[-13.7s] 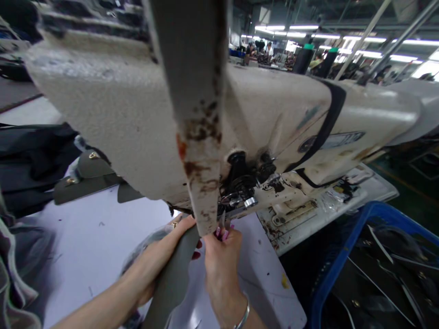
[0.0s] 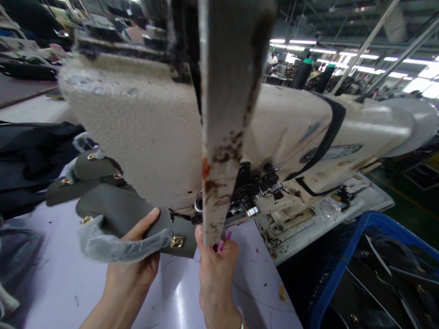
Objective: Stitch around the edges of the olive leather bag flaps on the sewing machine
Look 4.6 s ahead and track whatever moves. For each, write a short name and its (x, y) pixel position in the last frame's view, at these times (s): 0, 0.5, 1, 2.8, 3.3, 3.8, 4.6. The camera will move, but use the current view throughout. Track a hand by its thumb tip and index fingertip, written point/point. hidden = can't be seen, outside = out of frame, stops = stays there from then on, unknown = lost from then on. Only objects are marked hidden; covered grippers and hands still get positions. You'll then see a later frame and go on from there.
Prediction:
pink thread snips: (224, 241) (230, 234) (232, 233) (225, 240) (221, 241) (221, 240) (231, 232)
olive leather flap with wrapped handle: (130, 219) (125, 276) (127, 282) (116, 260) (119, 263) (165, 288) (212, 281)
left hand: (160, 212)/(158, 211) (179, 264)/(179, 269) (190, 253)/(190, 221) unknown
right hand: (201, 228)/(206, 253) (212, 230)/(211, 248) (211, 233)/(210, 248) (205, 223)/(195, 244) (198, 219)/(185, 237) (202, 224)/(196, 237) (208, 230)/(211, 240)

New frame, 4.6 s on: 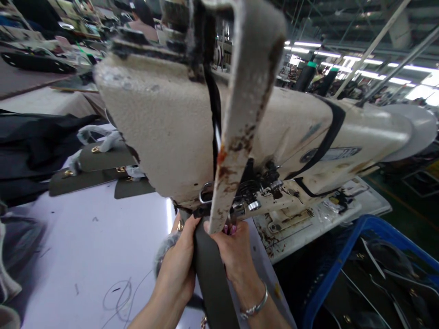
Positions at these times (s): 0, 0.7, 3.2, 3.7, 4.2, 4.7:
pink thread snips: (230, 228) (289, 233) (173, 318) (225, 309) (218, 281) (226, 246)
olive leather flap with wrapped handle: (209, 274) (207, 273) (155, 221) (155, 221) (155, 221) hidden
olive leather flap with wrapped handle: hidden hidden outside outside (153, 270) (161, 223)
left hand: (202, 217)/(198, 210) (199, 212)/(201, 216) outside unknown
right hand: (207, 225)/(210, 235) (270, 218)/(270, 244) outside/(151, 290) outside (183, 303)/(179, 272) (198, 244)/(198, 255)

